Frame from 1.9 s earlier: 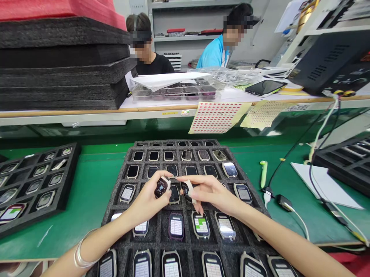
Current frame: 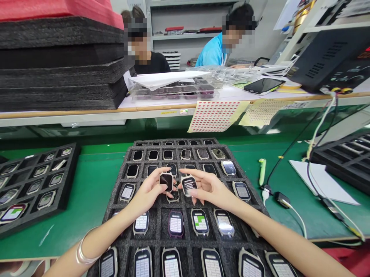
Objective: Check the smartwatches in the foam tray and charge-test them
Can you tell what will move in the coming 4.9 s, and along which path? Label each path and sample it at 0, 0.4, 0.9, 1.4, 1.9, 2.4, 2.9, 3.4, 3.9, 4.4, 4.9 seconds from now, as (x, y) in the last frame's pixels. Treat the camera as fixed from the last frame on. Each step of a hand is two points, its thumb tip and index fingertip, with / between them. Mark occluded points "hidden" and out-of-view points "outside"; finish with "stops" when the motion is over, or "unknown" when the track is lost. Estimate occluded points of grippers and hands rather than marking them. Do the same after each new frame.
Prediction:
silver smartwatch body: (166, 182) (162, 178) (161, 175) (161, 178) (161, 175) (160, 178) (159, 181) (159, 179) (158, 179) (157, 179) (156, 173)
silver smartwatch body: (188, 185) (187, 190) (193, 193) (192, 188) (190, 184) stops
silver smartwatch body: (173, 195) (173, 195) (173, 195) (178, 179) (182, 162) (177, 169) (177, 174) (176, 175) (175, 177) (175, 176) (175, 172)
left hand: (168, 184)/(171, 169) (166, 180)/(167, 166) (166, 182)/(166, 164) (167, 182)/(169, 168) (171, 177)/(168, 162) (170, 180)/(168, 168) (167, 183)/(169, 172) (165, 183)/(168, 174) (165, 182)/(167, 173) (164, 182)/(166, 172) (166, 176)/(164, 162)
right hand: (187, 192)/(179, 170) (185, 194)/(177, 171) (192, 204)/(183, 180) (169, 192)/(169, 190) (175, 163)/(173, 156) (180, 170)/(171, 157) (180, 174)/(169, 163) (177, 177)/(166, 164) (177, 178)/(166, 165) (176, 177)/(167, 167) (178, 171)/(169, 159)

